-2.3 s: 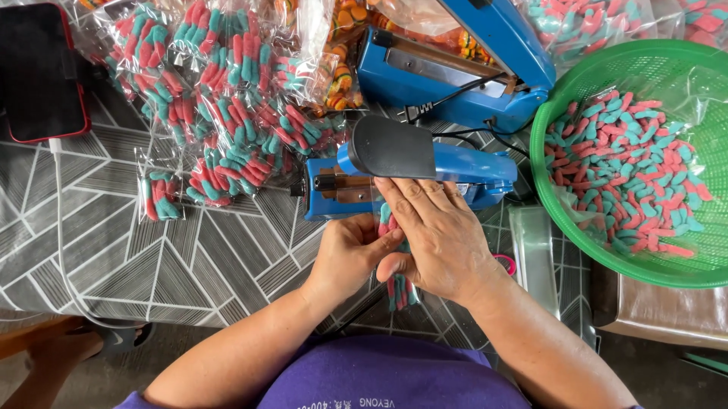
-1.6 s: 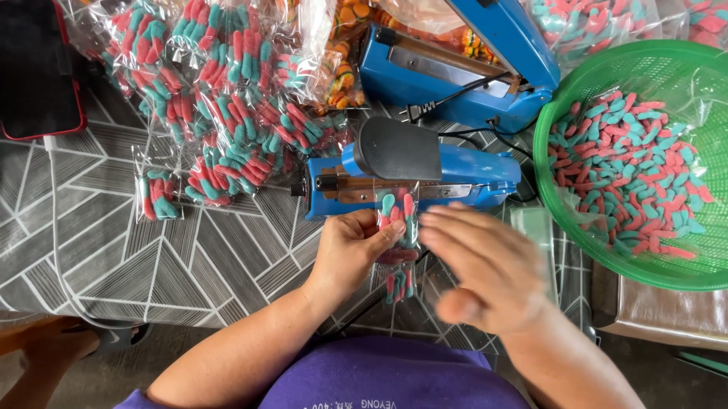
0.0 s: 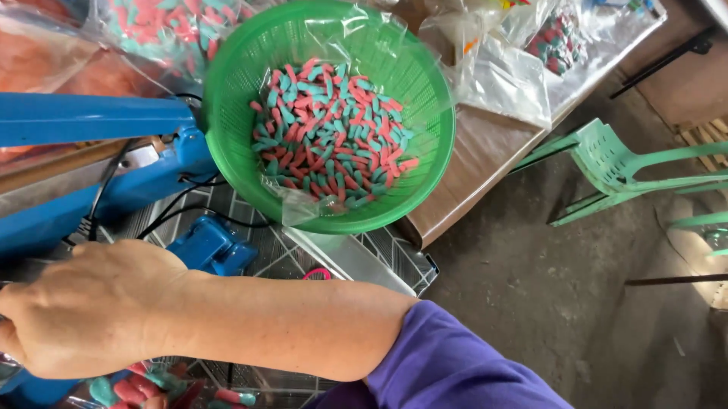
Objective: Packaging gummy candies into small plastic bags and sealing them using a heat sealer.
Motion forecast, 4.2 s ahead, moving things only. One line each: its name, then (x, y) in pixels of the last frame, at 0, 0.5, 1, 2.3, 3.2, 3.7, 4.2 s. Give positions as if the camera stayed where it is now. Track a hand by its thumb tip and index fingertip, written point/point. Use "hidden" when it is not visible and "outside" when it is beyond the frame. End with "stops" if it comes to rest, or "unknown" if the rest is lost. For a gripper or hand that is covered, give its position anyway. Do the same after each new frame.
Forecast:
blue heat sealer with black handle pad: (136, 304) (140, 295) (140, 303) (93, 353) stops
pink-handled scissors: (317, 275) (317, 275) (317, 275) (317, 275) (314, 290) (311, 299) (327, 326)
right hand: outside/(13, 334) outside/(51, 315) outside/(29, 305) (138, 401)/(65, 380) (186, 357)/(140, 339) (332, 311)/(310, 290) (339, 349)/(310, 324)

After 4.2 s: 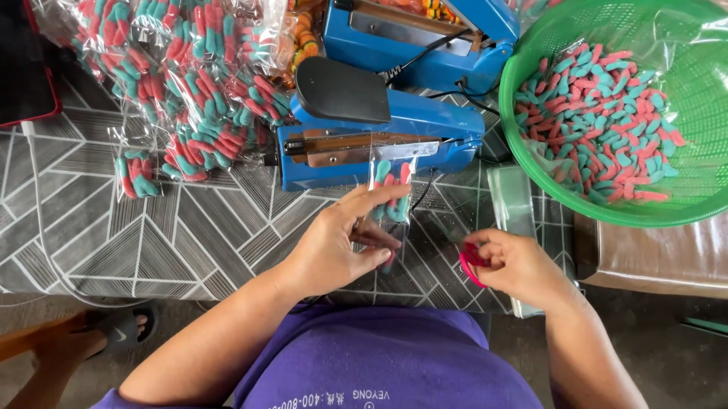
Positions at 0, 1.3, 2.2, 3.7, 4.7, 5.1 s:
clear two-section packet of pink and blue gummies: (390, 212) (425, 246) (425, 250) hidden hidden hidden
pink-handled scissors: (469, 258) (468, 297) (453, 295) (510, 245) (487, 219) (487, 219)
long clear plastic bag: hidden hidden hidden hidden (447, 229) (414, 226)
left hand: (383, 250)/(408, 191) (416, 292)/(456, 217) (418, 298)/(457, 226) (425, 259)/(416, 265) (400, 254)/(386, 179) (342, 197)/(342, 208)
right hand: (476, 276)/(464, 244) (460, 326)/(449, 291) (441, 317)/(460, 296) (500, 248)/(506, 236) (504, 230)/(510, 233) (490, 236)/(502, 249)

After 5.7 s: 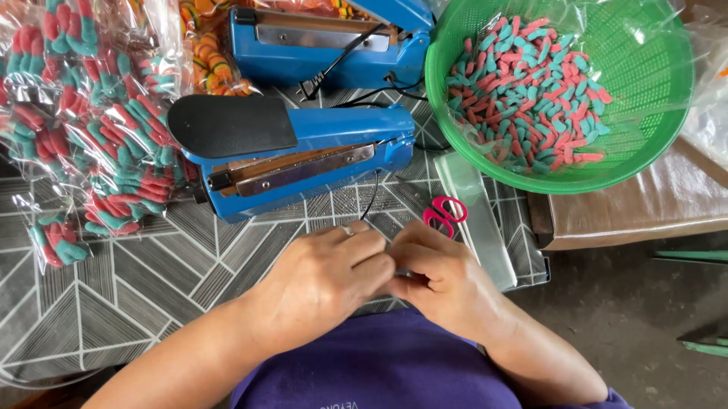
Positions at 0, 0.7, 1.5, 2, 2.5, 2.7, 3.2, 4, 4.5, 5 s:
long clear plastic bag: (389, 270) (402, 221) (374, 249) (370, 249) stops
handful of pink and blue gummy candies: hidden hidden hidden hidden (513, 128) (521, 127) (509, 121) (559, 72) (554, 47) (548, 54)
left hand: (391, 264)/(371, 277) (407, 240)/(394, 234) (379, 217)/(378, 235) (374, 218)/(370, 233) (374, 217)/(377, 228) (374, 219)/(376, 230) (375, 218)/(375, 232) (374, 219)/(377, 225) (374, 218)/(371, 230) (373, 219)/(359, 238)
right hand: (381, 287)/(388, 263) (405, 217)/(409, 223) (552, 121)/(550, 109) (526, 137)/(526, 129) (520, 121)/(518, 115) (516, 123)/(515, 118) (501, 122)/(506, 115) (562, 69)/(561, 66) (550, 52)/(551, 48) (541, 53)/(546, 50)

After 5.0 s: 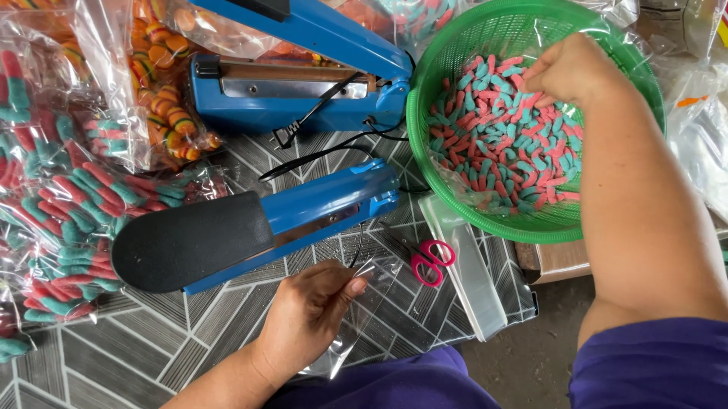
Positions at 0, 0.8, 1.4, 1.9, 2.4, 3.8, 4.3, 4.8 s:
long clear plastic bag: (356, 312) (357, 313) (358, 313) (361, 313) (359, 311) (350, 334) (352, 330) (356, 307)
handful of pink and blue gummy candies: (528, 91) (526, 95) (514, 71) hidden hidden (405, 283) (398, 281) (390, 269)
left hand: (361, 283)/(347, 302) (363, 283)/(346, 306) (362, 284)/(349, 303) (365, 287)/(346, 307) (363, 285)/(343, 307) (367, 295)/(373, 317) (364, 290)/(377, 308) (363, 282)/(365, 294)
right hand: (521, 89)/(526, 87) (521, 95)/(526, 91) (518, 82)/(513, 85) (525, 148)/(512, 127) (523, 137)/(493, 123) (431, 287)/(429, 285) (423, 289)/(422, 292) (399, 257)/(401, 250)

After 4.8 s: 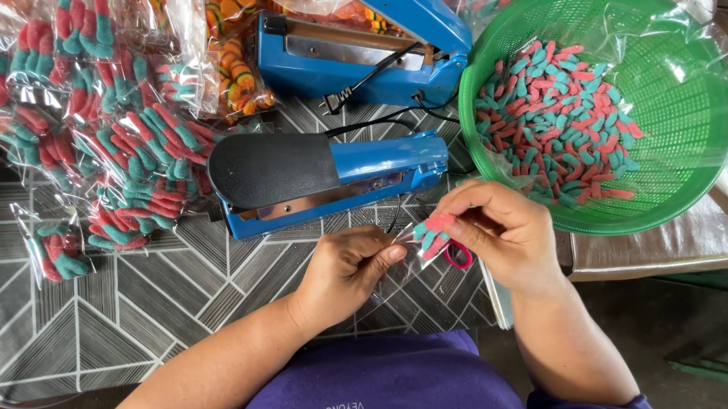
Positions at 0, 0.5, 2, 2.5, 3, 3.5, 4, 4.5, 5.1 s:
long clear plastic bag: (392, 270) (390, 265) (393, 245) (393, 246) (402, 248) (406, 246) (426, 243) (451, 268) (374, 323)
handful of pink and blue gummy candies: (433, 234) (410, 236) (398, 239) (393, 244) (401, 249) (404, 248) (421, 250) (424, 274) (363, 311)
left hand: (402, 246)/(402, 259) (414, 264)/(410, 230) (408, 260)/(395, 199) (412, 267)/(393, 191) (411, 277)/(410, 236) (409, 279)/(407, 239) (408, 281)/(423, 245) (412, 286)/(423, 251) (385, 333)/(392, 316)
right hand: (444, 224)/(447, 217) (419, 227)/(421, 219) (402, 251)/(409, 212) (402, 238)/(406, 228) (416, 239)/(422, 231) (424, 232)/(425, 234) (469, 233)/(463, 225) (543, 295)/(531, 286) (386, 353)/(424, 372)

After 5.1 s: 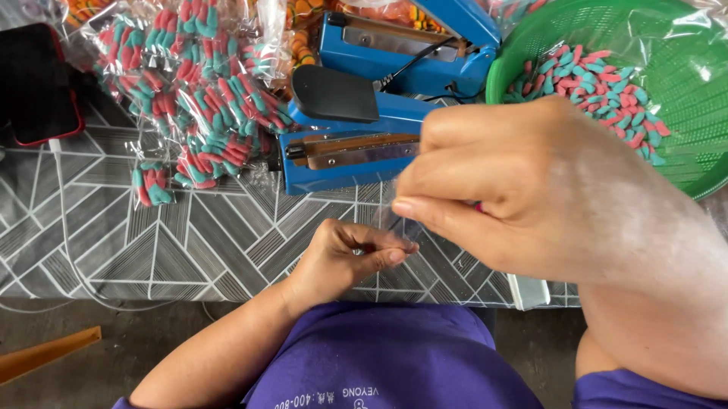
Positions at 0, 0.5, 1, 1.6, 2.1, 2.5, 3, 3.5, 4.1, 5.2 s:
blue heat sealer with black handle pad: (370, 139) (370, 139) (370, 139) (370, 139) (370, 139) (370, 139) (367, 139) (374, 152) stops
long clear plastic bag: (395, 225) (339, 221) (350, 156) (357, 158) (351, 159) (344, 160) (358, 157) stops
handful of pink and blue gummy candies: (386, 245) (353, 272) (355, 226) (357, 171) (354, 174) (345, 180) (358, 169) stops
left hand: (403, 261)/(410, 251) (373, 280)/(384, 260) (366, 198)/(373, 195) (369, 178)/(387, 185) (370, 178)/(374, 196) (371, 180)/(373, 199) (370, 174)/(386, 183) (375, 180)/(389, 180) (373, 176)/(389, 181) (372, 174)/(391, 181)
right hand: (402, 193)/(429, 215) (312, 178)/(291, 151) (344, 258)/(332, 172) (416, 155)/(399, 140) (346, 206)/(351, 136) (331, 224)/(325, 149) (355, 62)/(349, 48) (329, 93)/(341, 55) (337, 91)/(346, 56) (342, 92)/(343, 64)

